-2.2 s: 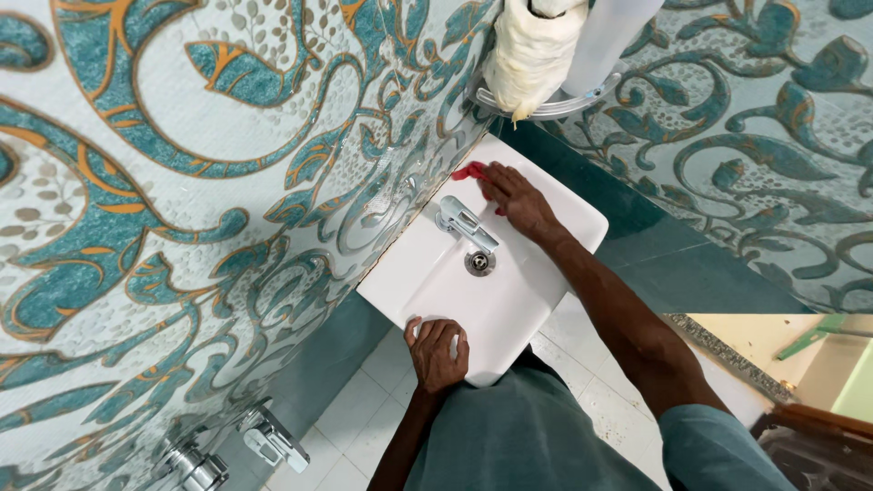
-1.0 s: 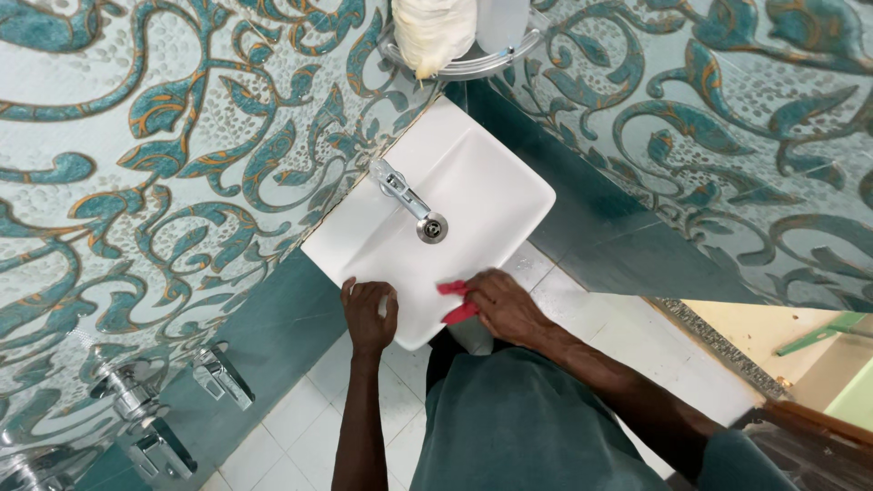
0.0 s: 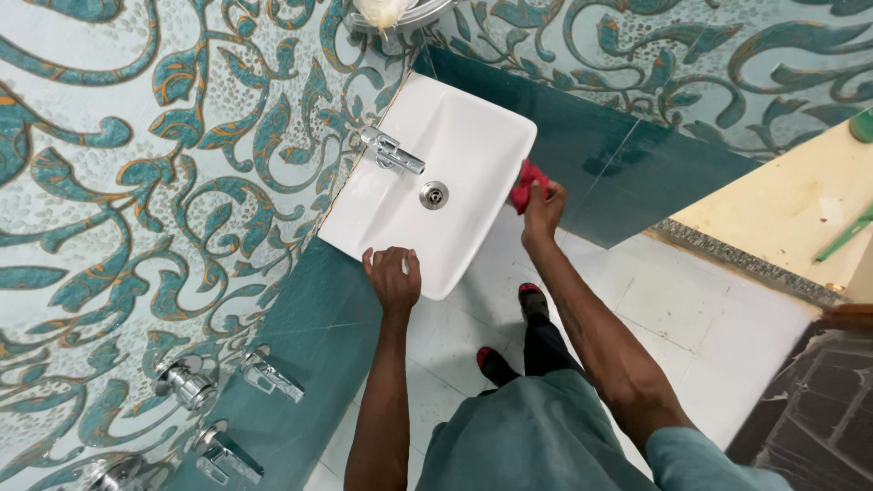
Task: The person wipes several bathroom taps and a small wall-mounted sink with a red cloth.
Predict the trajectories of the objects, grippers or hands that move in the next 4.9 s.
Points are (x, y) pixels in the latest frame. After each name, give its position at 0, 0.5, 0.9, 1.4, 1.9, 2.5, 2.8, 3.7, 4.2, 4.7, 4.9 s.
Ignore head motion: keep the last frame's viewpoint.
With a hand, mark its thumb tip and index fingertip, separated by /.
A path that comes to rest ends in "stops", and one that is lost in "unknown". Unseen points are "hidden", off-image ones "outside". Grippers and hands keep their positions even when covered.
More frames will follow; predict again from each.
red cloth: (527, 185) (454, 279) (494, 211) (415, 322) (435, 317) (366, 220) (391, 193) (267, 397) (305, 399) (334, 237) (348, 213)
left hand: (412, 253)/(410, 257) (408, 250)/(407, 254) (408, 252)/(405, 255) (400, 253)/(400, 250) (418, 307)/(420, 294) (371, 229)/(360, 204) (395, 193)/(397, 180) (269, 405)/(262, 394) (313, 404)/(304, 393) (357, 253)/(346, 236) (376, 219)/(368, 200)
right hand: (531, 186)/(537, 186) (459, 269)/(451, 266) (487, 219)/(497, 202) (420, 318)/(419, 311) (436, 311)/(425, 291) (472, 295)/(461, 269) (473, 295)/(459, 270) (471, 290)/(459, 264) (468, 295)/(456, 266) stops

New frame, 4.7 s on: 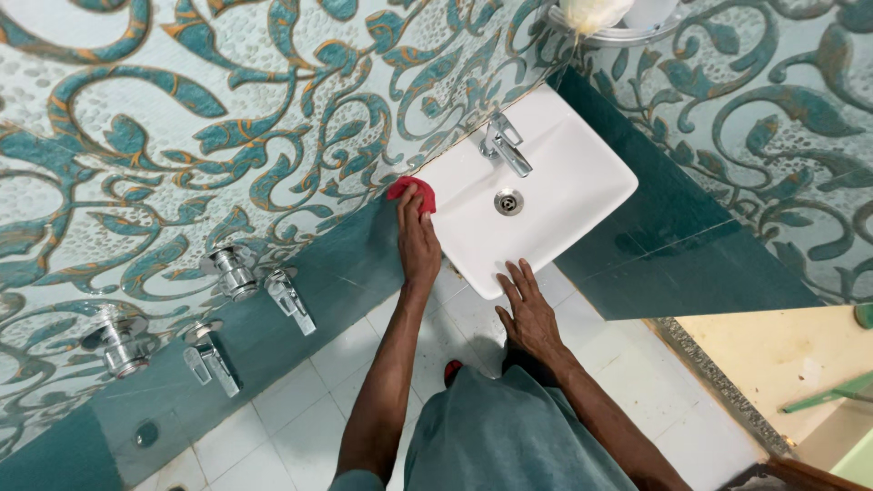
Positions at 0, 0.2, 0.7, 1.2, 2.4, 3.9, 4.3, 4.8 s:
red cloth: (411, 194) (425, 179) (467, 157) (571, 113) (582, 143) (455, 229) (507, 237) (554, 186)
left hand: (425, 218)/(421, 199) (447, 197)/(449, 177) (483, 182)/(491, 164) (566, 137)/(569, 115) (582, 152)/(587, 139) (448, 239)/(449, 232) (501, 248)/(511, 241) (540, 197)/(556, 183)
right hand: (500, 310)/(501, 276) (502, 309)/(498, 274) (544, 271)/(539, 248) (578, 241)/(574, 222) (570, 275)/(563, 238) (537, 284)/(549, 245) (535, 285)/(550, 244) (547, 290)/(550, 241)

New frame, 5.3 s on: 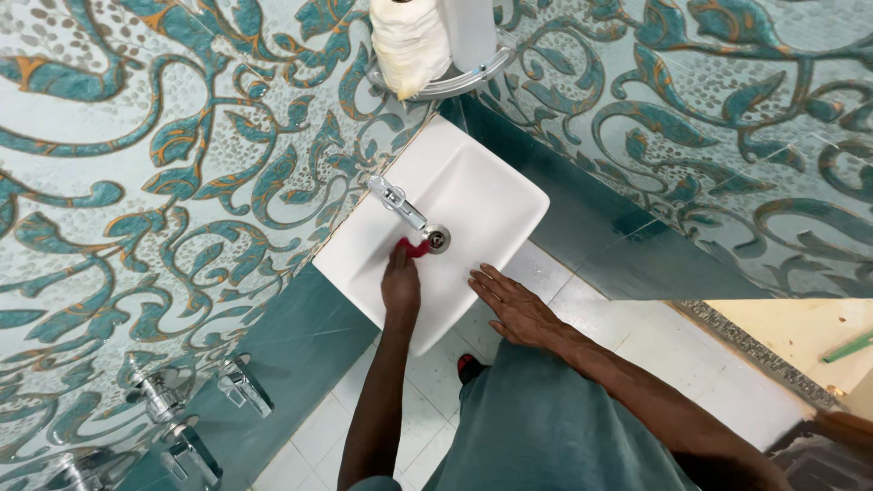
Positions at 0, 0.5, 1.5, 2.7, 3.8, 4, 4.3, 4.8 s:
red cloth: (415, 247) (452, 256) (466, 310) (391, 272) (465, 263) (447, 299) (458, 297) (466, 300)
left hand: (411, 266)/(411, 257) (441, 275)/(449, 261) (411, 307)/(412, 290) (417, 313)/(413, 301) (417, 319)/(420, 331) (417, 319)/(421, 329) (421, 316)/(422, 316) (429, 307)/(422, 296)
right hand: (493, 324)/(473, 279) (476, 326)/(455, 290) (472, 299)/(467, 290) (392, 273)/(396, 260) (477, 270)/(475, 265) (457, 308)/(451, 303) (478, 298)/(470, 293) (502, 312)/(481, 299)

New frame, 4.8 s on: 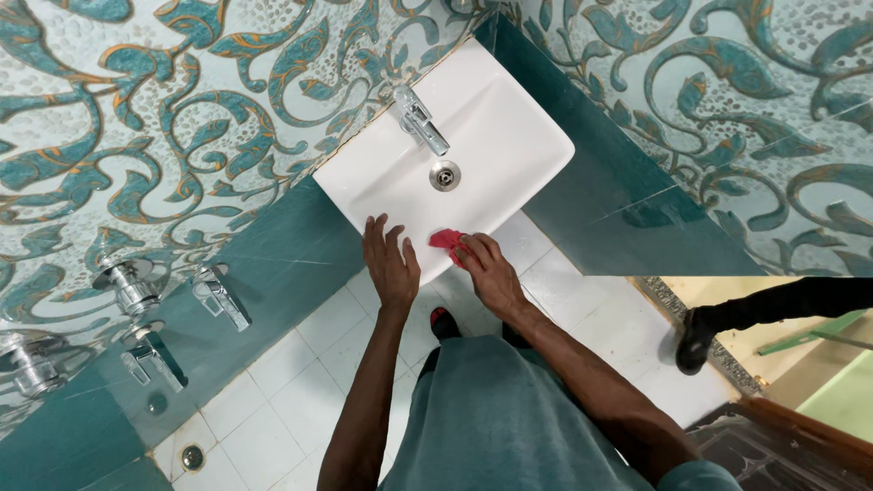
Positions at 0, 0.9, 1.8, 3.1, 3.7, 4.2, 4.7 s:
red cloth: (446, 241) (517, 191) (525, 150) (500, 172) (454, 135) (398, 126) (428, 95)
left hand: (408, 242)/(403, 229) (423, 243)/(414, 235) (426, 245)/(423, 238) (425, 241)/(424, 237) (421, 240)/(416, 235) (424, 242)/(414, 237) (400, 222)/(360, 194)
right hand: (480, 259)/(462, 241) (548, 211)/(521, 196) (540, 145)/(532, 133) (512, 170)/(503, 164) (465, 141)/(462, 139) (422, 153)/(404, 134) (439, 104)/(432, 88)

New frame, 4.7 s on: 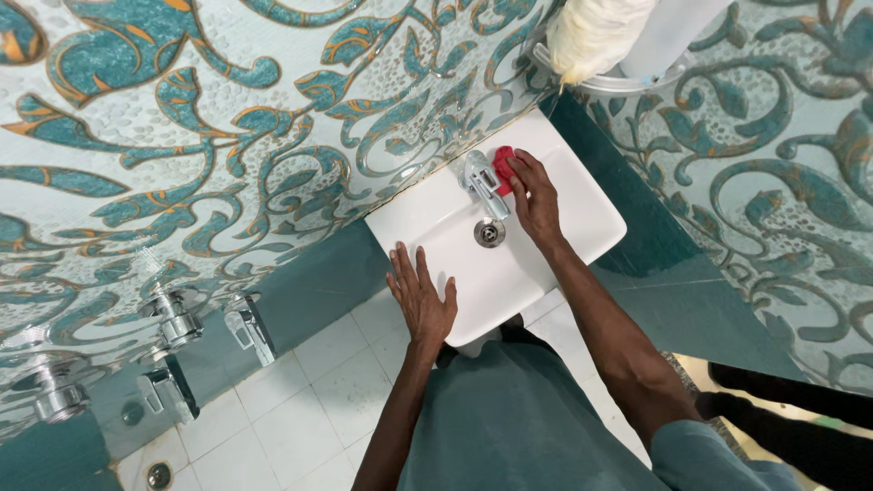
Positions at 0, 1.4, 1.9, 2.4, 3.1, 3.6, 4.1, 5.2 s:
red cloth: (505, 168) (618, 212) (565, 154) (483, 197) (403, 199) (426, 173) (343, 262) (365, 294)
left hand: (453, 282)/(420, 249) (447, 274)/(420, 244) (446, 277)/(419, 249) (448, 273)/(426, 248) (429, 269)/(400, 250) (431, 294)/(413, 280) (329, 321)/(298, 308) (367, 318)/(346, 299)
right hand: (515, 179)/(510, 163) (614, 216)/(624, 200) (569, 150)/(567, 142) (490, 203)/(495, 169) (409, 211)/(408, 201) (429, 185)/(426, 177) (369, 278)/(350, 265) (407, 304)/(370, 298)

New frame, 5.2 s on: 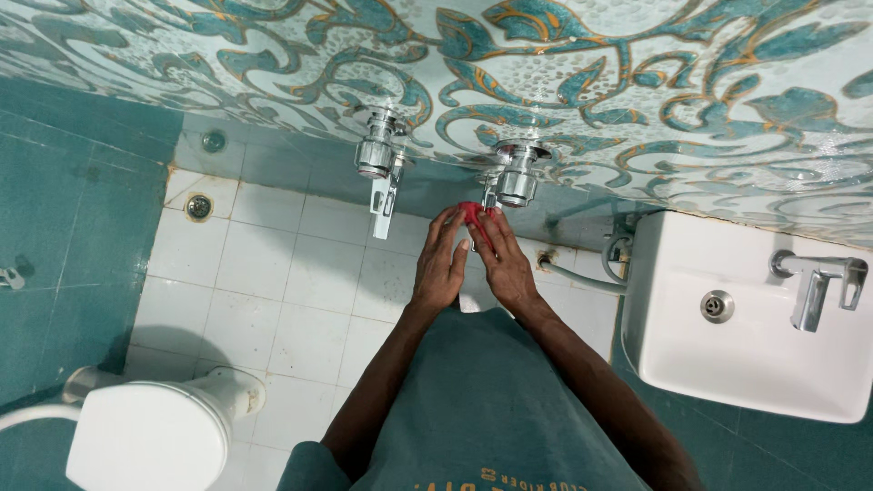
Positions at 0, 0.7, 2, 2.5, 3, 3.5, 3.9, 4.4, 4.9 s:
red cloth: (475, 218) (491, 233) (489, 225) (476, 236) (469, 234) (508, 208) (505, 195) (525, 200) (564, 191)
left hand: (465, 241)/(461, 210) (473, 231)/(468, 227) (425, 212)/(443, 224) (402, 220)/(431, 227) (410, 201)/(429, 219) (479, 195)/(470, 181) (480, 187)/(478, 176) (501, 190)/(506, 177) (521, 188)/(517, 181)
right hand: (494, 253)/(472, 224) (491, 241)/(502, 222) (520, 222)/(529, 232) (501, 230)/(511, 221) (500, 257)/(500, 235) (533, 203)/(528, 186) (538, 204)/(541, 189) (548, 218)/(546, 222) (603, 207)/(597, 201)

